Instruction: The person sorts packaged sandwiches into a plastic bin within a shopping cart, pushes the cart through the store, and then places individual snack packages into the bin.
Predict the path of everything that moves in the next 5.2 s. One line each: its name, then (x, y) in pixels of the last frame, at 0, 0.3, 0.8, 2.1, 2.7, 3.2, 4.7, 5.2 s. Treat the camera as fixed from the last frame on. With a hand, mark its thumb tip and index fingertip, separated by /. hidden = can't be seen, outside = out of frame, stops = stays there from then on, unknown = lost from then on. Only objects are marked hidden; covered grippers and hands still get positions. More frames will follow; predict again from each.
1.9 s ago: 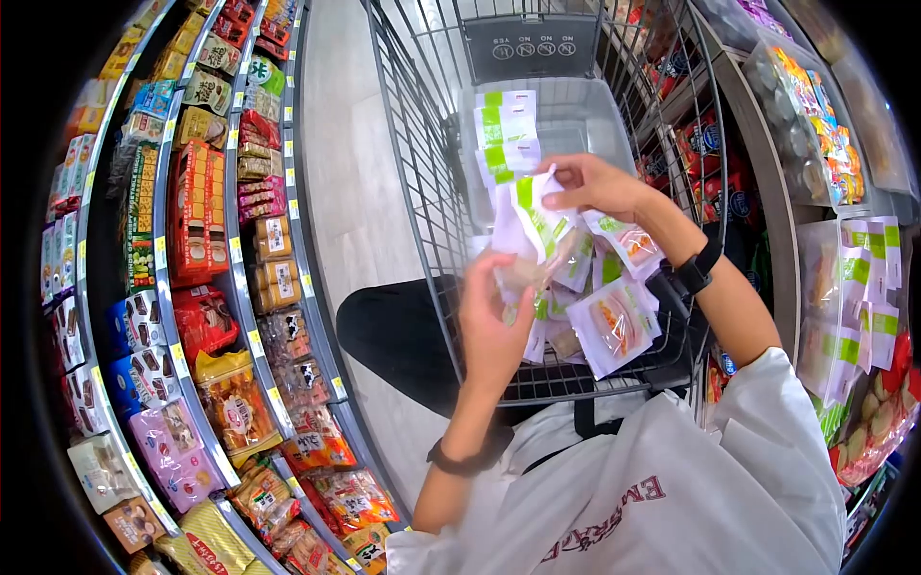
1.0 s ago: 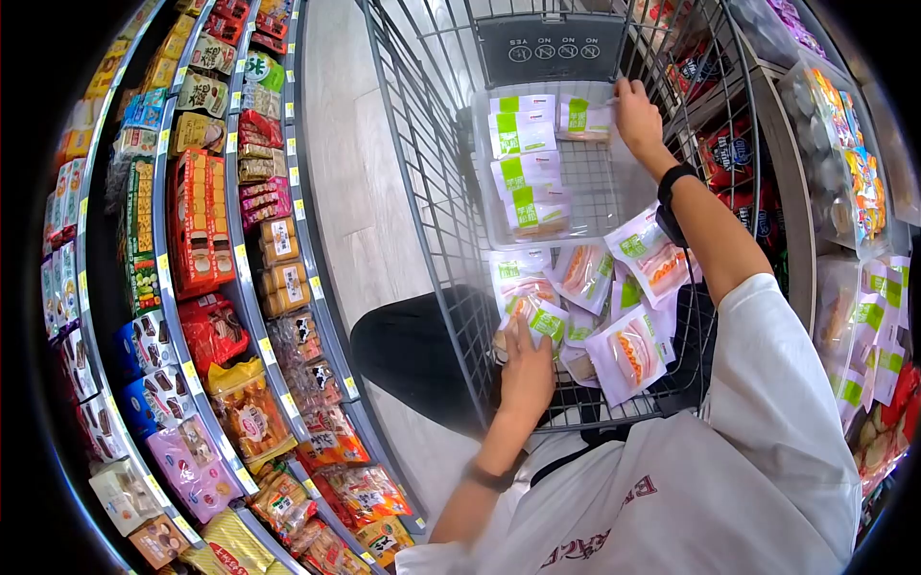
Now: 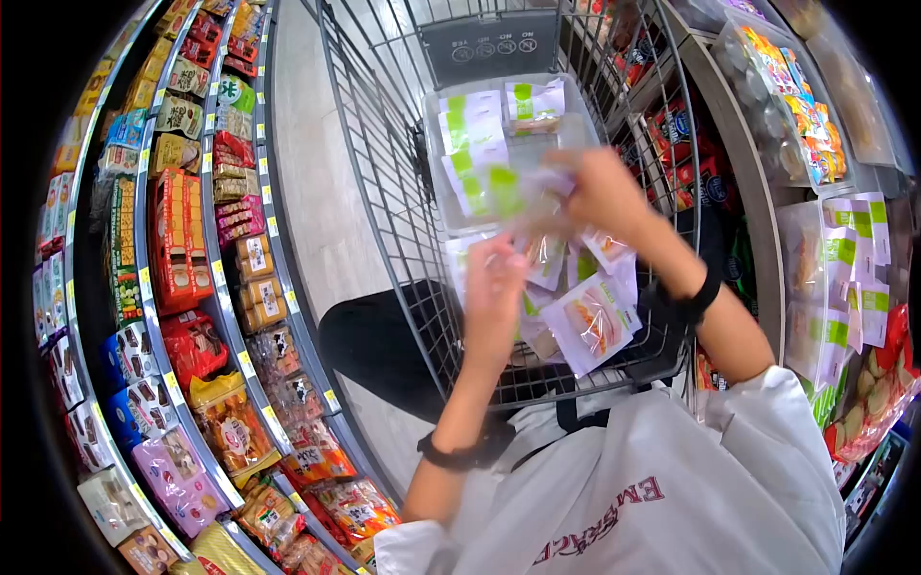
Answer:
white and green sandwich packet: (525, 198) (543, 124) stops
white and green sandwich packet: (590, 323) (594, 320) (568, 318) (547, 161) (545, 152) stops
white and green sandwich packet: (610, 247) (610, 247) (610, 247) (610, 247) (608, 222) (596, 245) (557, 196) (557, 196)
white and green sandwich packet: hidden hidden hidden hidden hidden hidden (510, 280) (495, 198)
left hand: (519, 254)/(512, 240) (562, 319)/(543, 284) (556, 308)/(547, 287) (593, 263)/(581, 238) (592, 237)/(577, 221) (642, 331)/(619, 256) (505, 283)/(491, 237) (481, 254)/(452, 223)
right hand: (549, 194)/(544, 172) (557, 108)/(552, 100) (562, 100)/(556, 88) (559, 136)/(556, 137) (579, 165)/(588, 160) (617, 263)/(603, 253) (531, 267)/(520, 231) (533, 189)/(526, 169)

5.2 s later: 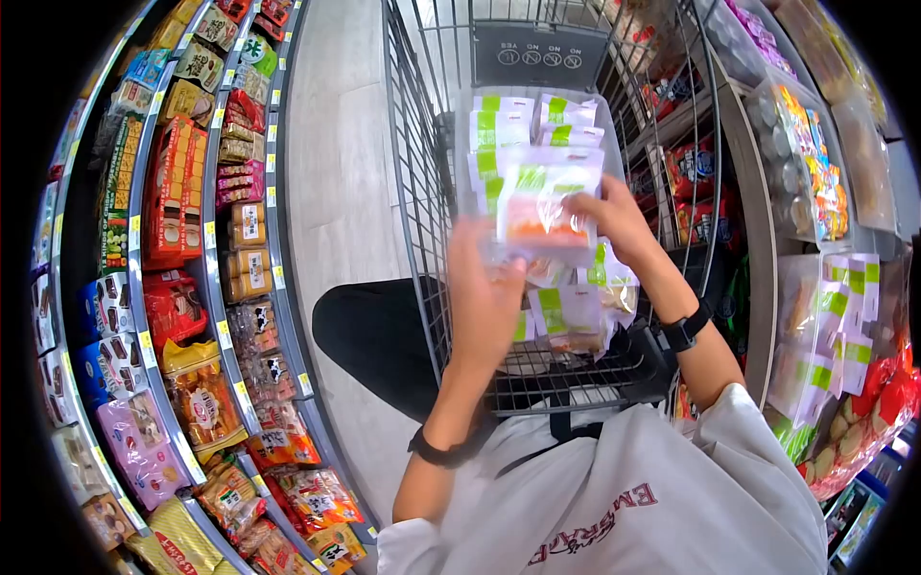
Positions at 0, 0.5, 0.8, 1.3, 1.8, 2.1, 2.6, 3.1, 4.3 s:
white and green sandwich packet: (548, 204) (494, 97) (506, 110) (507, 97) stops
white and green sandwich packet: (570, 316) (570, 316) (570, 316) (567, 316) (558, 147) (504, 133) stops
white and green sandwich packet: (503, 322) (503, 322) (503, 322) (503, 322) (503, 322) (503, 322) (500, 320) (505, 275) (505, 197)
left hand: (512, 257)/(488, 221) (455, 270)/(465, 251) (454, 272)/(465, 253) (465, 270)/(473, 257) (459, 268)/(467, 250) (453, 268)/(465, 251) (443, 266)/(464, 251) (450, 263)/(462, 248) (450, 266)/(461, 250)
right hand: (566, 202)/(560, 182) (508, 111)/(507, 107) (532, 129)/(527, 109) (582, 301)/(576, 289) (590, 134)/(578, 118) (525, 116)/(527, 100) (528, 317)/(527, 295) (527, 250)/(521, 238) (522, 218)/(524, 222)

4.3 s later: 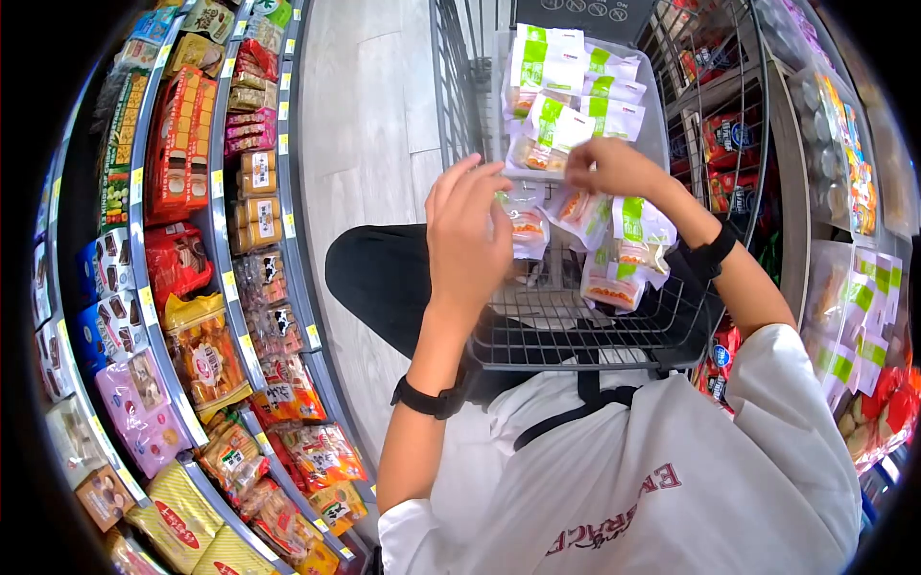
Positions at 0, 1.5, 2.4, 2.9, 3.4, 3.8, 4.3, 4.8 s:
white and green sandwich packet: (643, 230) (643, 230) (645, 231) (654, 230) (642, 57) (619, 43) (630, 50) (630, 50)
left hand: (491, 201)/(505, 184) (493, 205)/(508, 188) (495, 199)/(509, 190) (494, 205)/(506, 196) (491, 209)/(506, 200) (489, 209)/(505, 198) (491, 204)/(509, 200) (502, 213)/(514, 207)
right hand: (564, 161)/(564, 167) (630, 159)/(625, 156) (664, 228)/(661, 201) (670, 203)/(662, 189) (664, 45)/(658, 35) (647, 27)/(646, 20) (662, 204)/(668, 178) (659, 226)/(660, 214)

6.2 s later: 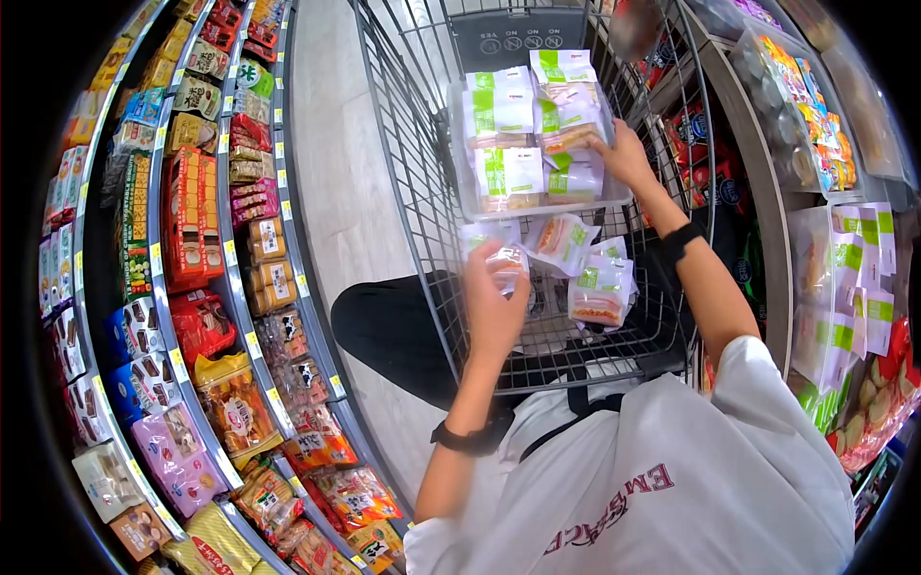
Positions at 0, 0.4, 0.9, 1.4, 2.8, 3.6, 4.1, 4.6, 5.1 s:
white and green sandwich packet: (600, 289) (600, 289) (602, 259) (572, 228) (583, 148) (587, 139) stops
white and green sandwich packet: (497, 253) (497, 253) (497, 253) (497, 253) (520, 266) (511, 153) stops
white and green sandwich packet: (560, 240) (560, 240) (560, 240) (560, 240) (560, 240) (560, 240) (560, 240) (565, 247) (593, 215)
left hand: (524, 272)/(498, 242) (535, 282)/(524, 257) (585, 318)/(561, 274) (572, 262)/(541, 228) (508, 251)/(496, 243) (528, 190)/(524, 161) (522, 210)/(513, 192) (550, 256)/(554, 222) (583, 242)/(559, 195)
right hand: (588, 135)/(609, 112) (603, 251)/(620, 241) (604, 248)/(609, 254) (588, 208)/(585, 182) (594, 186)/(605, 172) (534, 191)/(553, 159) (591, 187)/(589, 183) (587, 238)/(583, 237) (616, 205)/(607, 191)

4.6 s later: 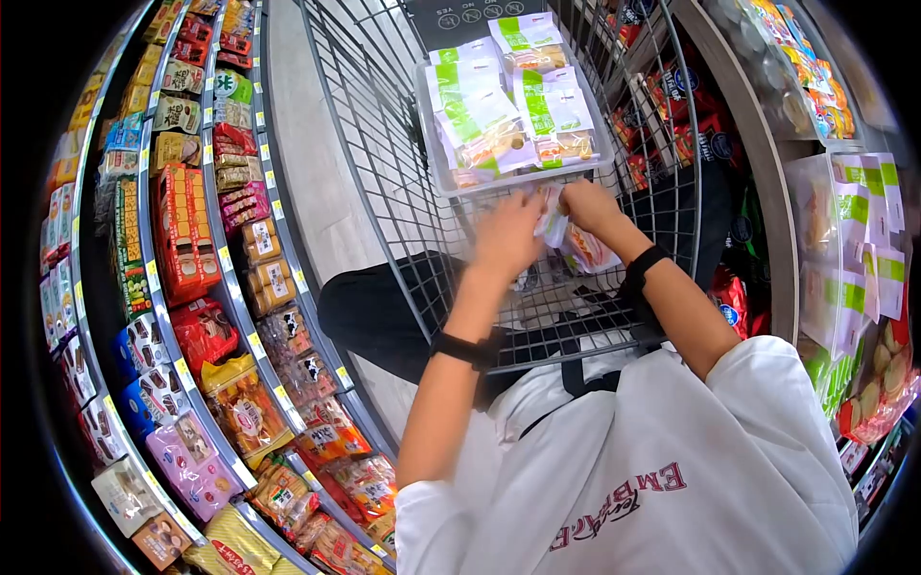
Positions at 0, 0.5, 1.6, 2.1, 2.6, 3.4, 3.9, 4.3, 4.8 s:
clear plastic bin: (514, 118) (514, 118) (514, 118) (514, 118) (514, 118) (514, 118) (517, 119) (499, 121) (494, 118)
white and green sandwich packet: (551, 216) (569, 177) (572, 128) (564, 112) (564, 112) (564, 112) (564, 112) hidden hidden
white and green sandwich packet: (590, 249) (590, 249) (592, 247) (583, 200) (505, 81) (483, 41) (545, 55) hidden hidden
left hand: (531, 226)/(531, 190) (556, 207)/(528, 160) (583, 253)/(566, 215) (572, 194)/(553, 166) (530, 145)/(516, 115) (455, 46)/(430, 36) (519, 22)/(519, 5) (455, 153)/(417, 141) (434, 152)/(433, 154)
right hand: (572, 204)/(568, 204) (588, 163)/(577, 150) (589, 116)/(610, 94) (653, 100)/(619, 100) (548, 108)/(547, 106) (572, 101)/(576, 87) (587, 104)/(616, 96) (570, 156)/(561, 148) (570, 151)/(557, 142)

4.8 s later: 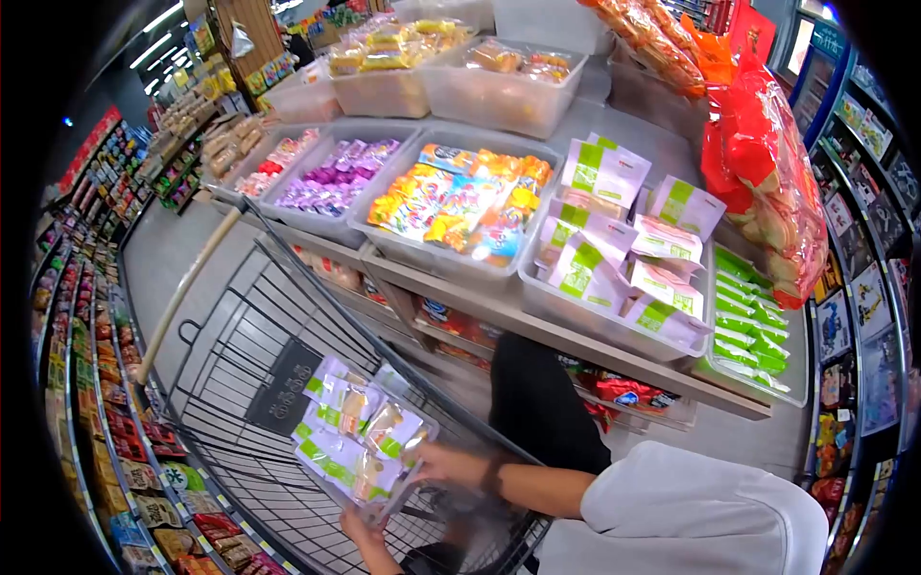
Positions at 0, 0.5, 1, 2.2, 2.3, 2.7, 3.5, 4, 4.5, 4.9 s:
clear plastic bin: (364, 443) (334, 440) (312, 386) (655, 73) (652, 69) (649, 87) (641, 108) (649, 119) stops
large red snack bag: (766, 180) (766, 180) (766, 180) (766, 180) (766, 180) (766, 180) (766, 180) (766, 180) (772, 168) (808, 160)
left hand: (347, 499)/(350, 496) (325, 542)/(303, 521) (228, 567)/(189, 502) (321, 546)/(300, 525) (320, 548)/(302, 524) (322, 557)/(312, 531) (321, 557)/(316, 535) (323, 554)/(316, 535) (323, 552)/(316, 533) (329, 544)/(310, 527)
right hand: (405, 453)/(398, 448) (389, 474)/(378, 448) (434, 500)/(402, 432) (667, 96)/(670, 99) (660, 101)/(662, 99) (640, 107)/(652, 113) (664, 112)/(642, 113) (754, 167)/(792, 113) (801, 206)/(816, 196) (869, 171)/(867, 164)

